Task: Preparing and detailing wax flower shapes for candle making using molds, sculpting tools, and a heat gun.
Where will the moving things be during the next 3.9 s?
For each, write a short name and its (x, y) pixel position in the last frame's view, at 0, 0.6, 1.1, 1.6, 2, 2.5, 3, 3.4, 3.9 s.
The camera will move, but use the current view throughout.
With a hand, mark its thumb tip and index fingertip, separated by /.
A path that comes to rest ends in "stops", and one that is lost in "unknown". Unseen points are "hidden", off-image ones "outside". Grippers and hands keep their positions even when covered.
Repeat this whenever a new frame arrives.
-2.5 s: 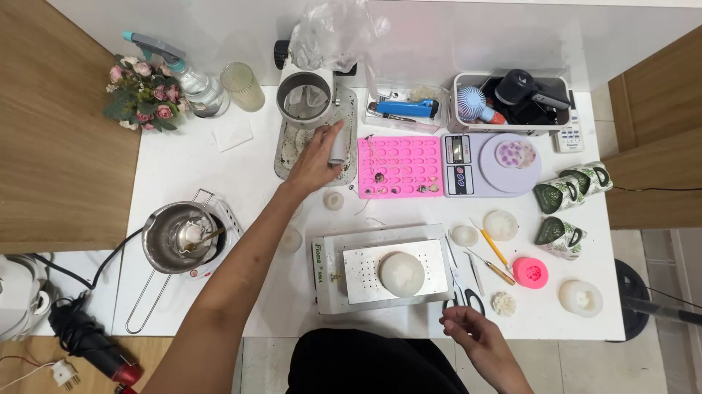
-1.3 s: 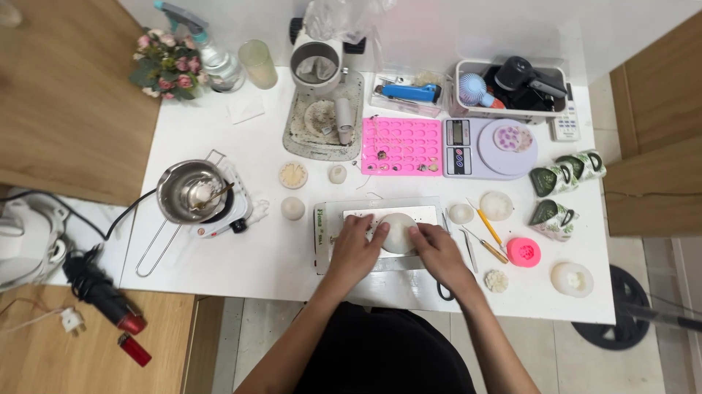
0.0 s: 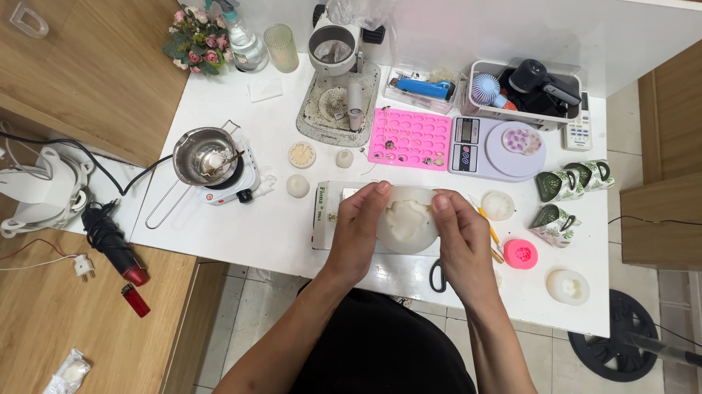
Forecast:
large round white silicone mold: (407, 220) hidden hidden (411, 199) (407, 197) (399, 202) (480, 256) (533, 306) (533, 295)
left hand: (381, 185)/(403, 203) (486, 297)/(471, 291) (570, 329)/(508, 278) (411, 199)/(406, 182) (407, 191)/(402, 182) (399, 196)/(386, 174) (436, 247)/(423, 211) (368, 246)/(369, 242) (347, 256)/(348, 255)
right hand: (441, 199)/(422, 203) (598, 307)/(551, 261) unknown

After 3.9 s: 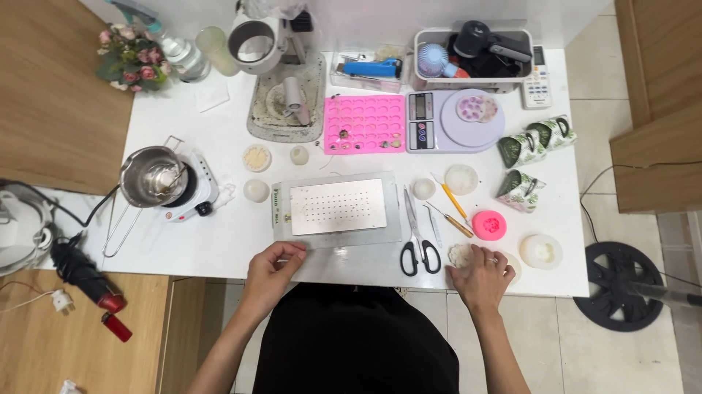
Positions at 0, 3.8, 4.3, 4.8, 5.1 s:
right hand: (450, 269)/(475, 247) outside outside outside outside

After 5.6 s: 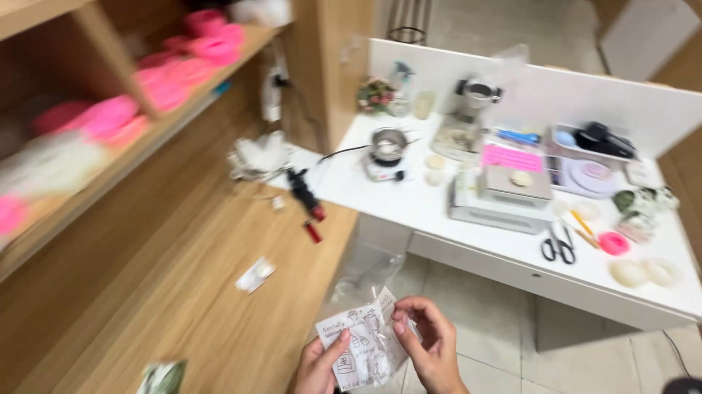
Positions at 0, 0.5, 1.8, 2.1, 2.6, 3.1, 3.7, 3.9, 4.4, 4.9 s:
white wax flower: (522, 177) (522, 177) (522, 177) (522, 177) outside outside outside outside outside outside
clear plastic bag with printed label: (360, 345) (507, 297) (657, 206) (664, 224) (680, 242) (678, 245) (685, 249) (698, 248) outside outside
left hand: (345, 333)/(355, 323) (487, 288)/(492, 292) (643, 209)/(640, 211) (642, 226)/(637, 227) (675, 233)/(657, 250) (686, 242)/(670, 255) outside/(661, 255) outside/(676, 262) outside/(699, 248) outside
right hand: (397, 326)/(398, 308) (529, 309)/(532, 293) outside (673, 297)/outside (698, 271)/outside outside outside outside outside outside

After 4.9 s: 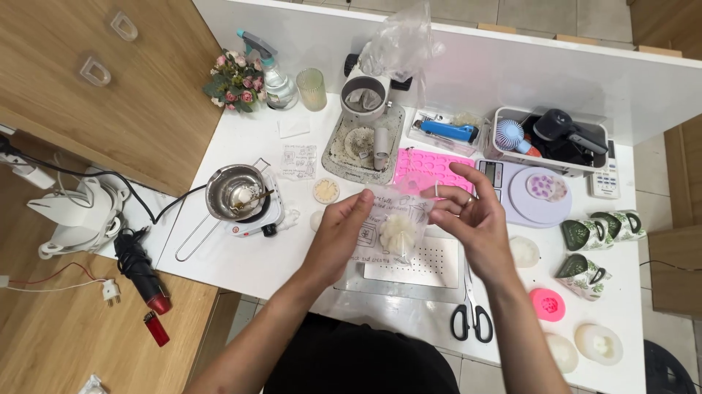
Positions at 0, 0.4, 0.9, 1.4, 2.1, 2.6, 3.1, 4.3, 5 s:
white wax flower: (398, 235) (382, 232) (306, 281) (159, 393) (121, 383) (85, 374) hidden hidden hidden
clear plastic bag with printed label: (391, 227) (380, 222) (292, 280) outside (93, 388) (77, 379) hidden hidden hidden
steel melting pot with wire handle: (236, 193) (236, 193) (236, 193) (236, 193) (236, 193) (236, 193) (233, 189) (229, 191) (342, 199)
round cream flower mold: (326, 190) (326, 190) (326, 190) (326, 190) (326, 190) (320, 178) (329, 183) (411, 256) (408, 263)
left hand: (367, 195)/(393, 201) (358, 205)/(357, 184) (275, 261)/(276, 256) outside (106, 386)/outside (183, 212)/(174, 208) (208, 216)/(215, 237) (207, 219)/(216, 241) (304, 239)/(291, 252)
right hand: (434, 216)/(449, 167) (420, 216)/(414, 196) (344, 243)/(335, 230) (280, 316)/(273, 308) (303, 289)/(302, 275) (307, 196)/(322, 160) (319, 199)/(326, 163) (263, 235)/(272, 230) (397, 249)/(411, 249)

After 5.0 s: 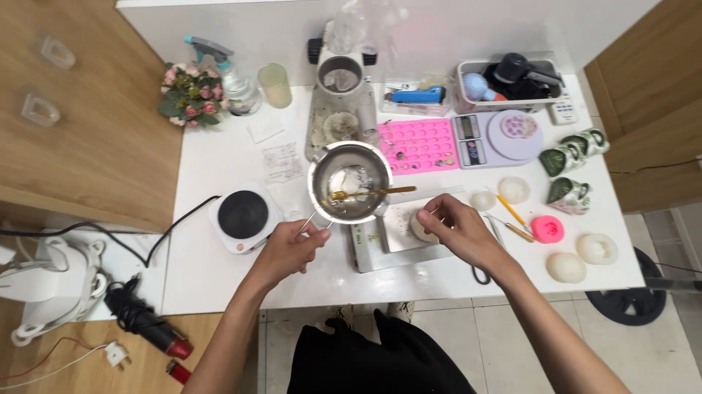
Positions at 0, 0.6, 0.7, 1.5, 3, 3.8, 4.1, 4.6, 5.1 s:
steel melting pot with wire handle: (350, 182) (426, 181) (427, 181) (431, 186) stops
gold spoon: (373, 192) (449, 199) (449, 199) (451, 201) (446, 202) stops
left hand: (327, 230)/(316, 248) (397, 224)/(377, 234) (395, 221)/(374, 228) (394, 221)/(376, 220) stops
right hand: (420, 212)/(429, 210) (489, 198)/(492, 208) (489, 198)/(493, 207) (492, 204)/(496, 211) (494, 207)/(500, 216) stops

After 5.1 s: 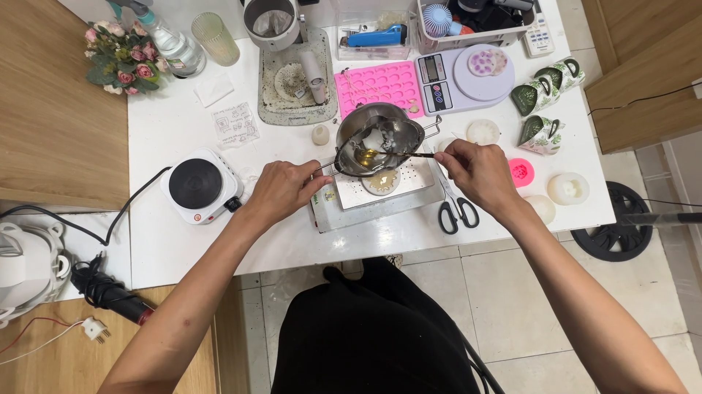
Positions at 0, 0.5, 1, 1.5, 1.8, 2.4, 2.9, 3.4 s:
steel melting pot with wire handle: (377, 139) (377, 135) (378, 136) (377, 135) (373, 134) (327, 122) (168, 188) (157, 184)
gold spoon: (398, 154) (398, 153) (398, 153) (397, 152) (395, 152) (180, 184) stops
left hand: (329, 181)/(312, 179) (328, 179)/(309, 181) (328, 178)/(310, 180) (327, 178)/(309, 178) (328, 179)/(309, 181) (301, 179)/(290, 195) (182, 234)/(184, 249) (175, 225)/(179, 240)
right hand: (438, 157)/(448, 164) (438, 156)/(447, 160) (439, 155)/(448, 161) (438, 155)/(447, 160) (436, 153)/(444, 159) (422, 114)/(417, 131) (492, 152)/(466, 172) (470, 175)/(448, 190)

